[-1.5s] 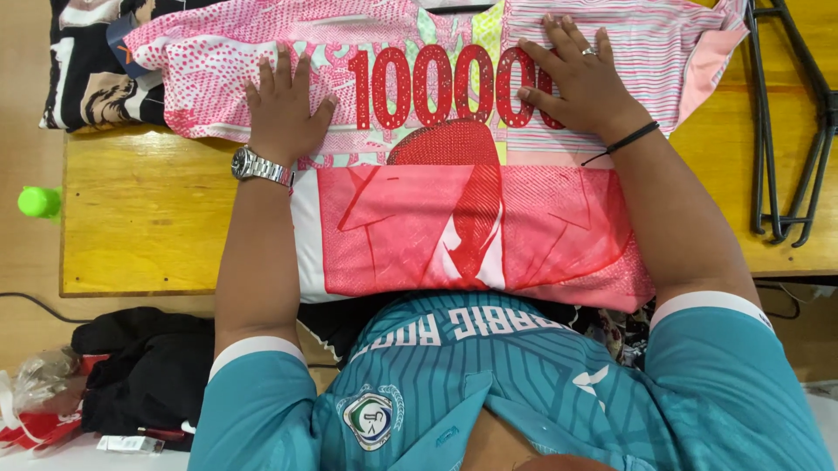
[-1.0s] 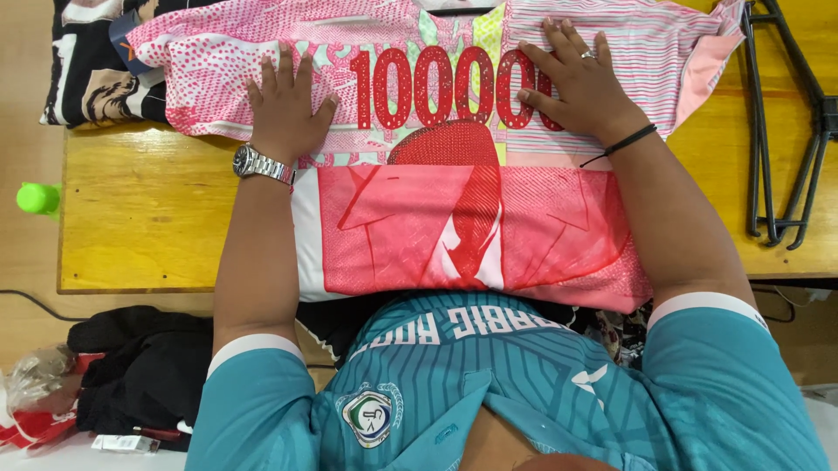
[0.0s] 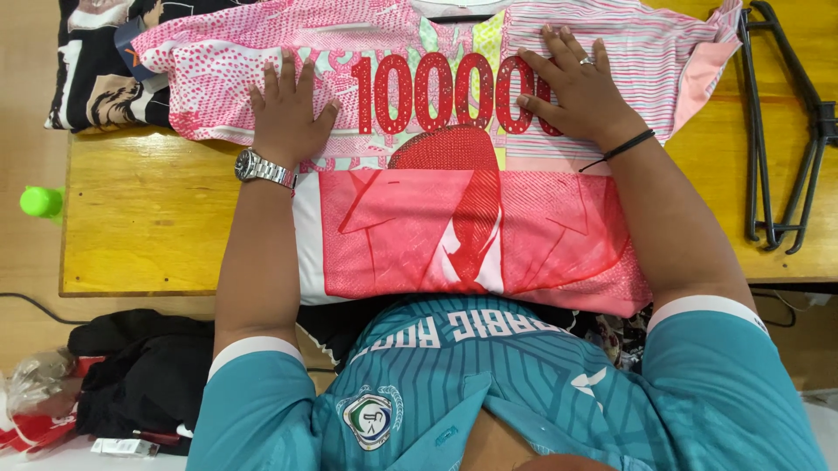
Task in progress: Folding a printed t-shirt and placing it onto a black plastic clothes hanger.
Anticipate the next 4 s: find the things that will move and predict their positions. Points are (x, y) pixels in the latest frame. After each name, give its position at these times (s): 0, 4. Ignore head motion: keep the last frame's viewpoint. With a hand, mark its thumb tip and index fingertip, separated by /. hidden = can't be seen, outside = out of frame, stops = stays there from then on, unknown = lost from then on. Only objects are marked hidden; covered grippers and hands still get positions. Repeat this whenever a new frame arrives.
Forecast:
left hand: (335, 103)/(307, 58) (449, 238)/(456, 192)
right hand: (522, 100)/(523, 50) outside

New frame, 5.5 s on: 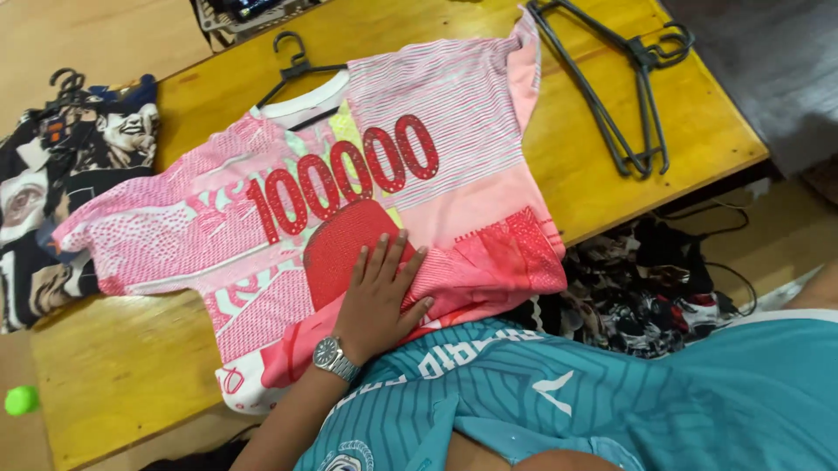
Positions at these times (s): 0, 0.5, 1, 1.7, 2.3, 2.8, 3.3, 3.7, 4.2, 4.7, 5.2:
left hand: (434, 300)/(425, 246) (438, 292)/(426, 241) (436, 292)/(422, 241) (435, 300)/(420, 248) (430, 303)/(416, 250) (433, 299)/(418, 247) (438, 296)/(423, 245) (436, 297)/(422, 245) (443, 293)/(428, 244) (446, 293)/(430, 242) (442, 294)/(448, 260)

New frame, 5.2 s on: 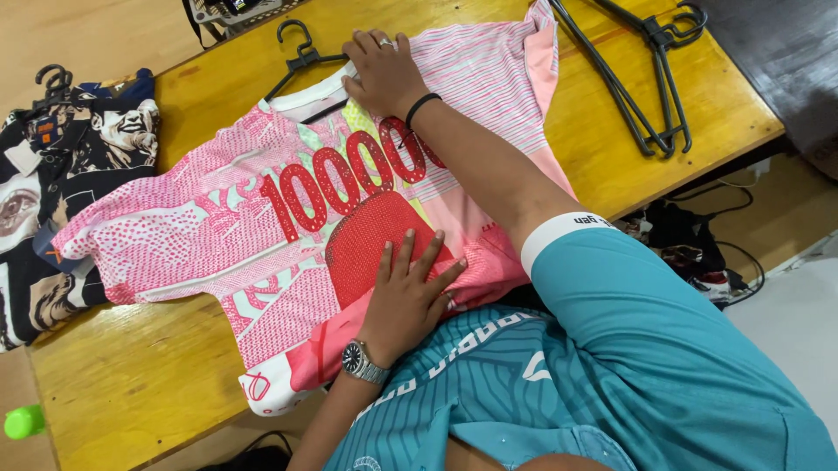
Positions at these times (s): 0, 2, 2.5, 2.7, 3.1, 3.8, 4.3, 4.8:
pink printed t-shirt: (371, 209) (371, 209) (371, 209) (371, 209) (371, 209) (371, 209) (389, 218) (361, 231)
left hand: (454, 292)/(461, 257) (381, 291)/(341, 224) (384, 288)/(341, 219) (400, 307)/(377, 249) (427, 297)/(402, 249) (309, 184)/(283, 152) (295, 182)/(264, 151) (320, 181)/(292, 148)

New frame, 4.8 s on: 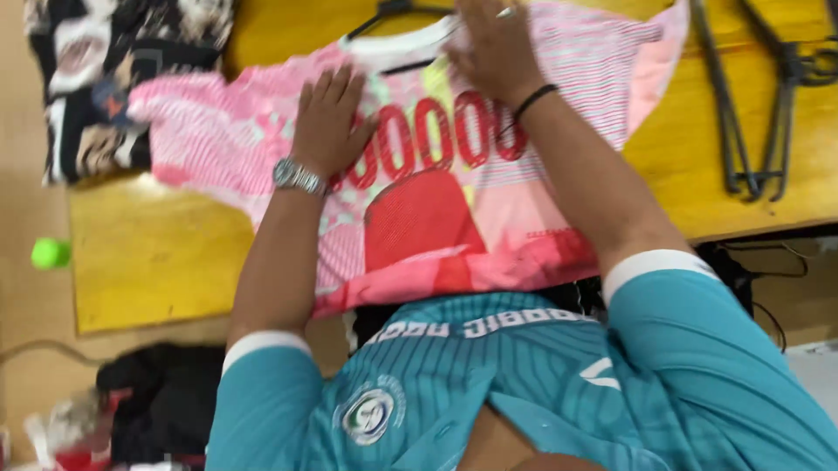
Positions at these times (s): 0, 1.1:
pink printed t-shirt: (416, 184) (436, 182)
left hand: (376, 118)/(358, 72) (448, 145)/(446, 92)

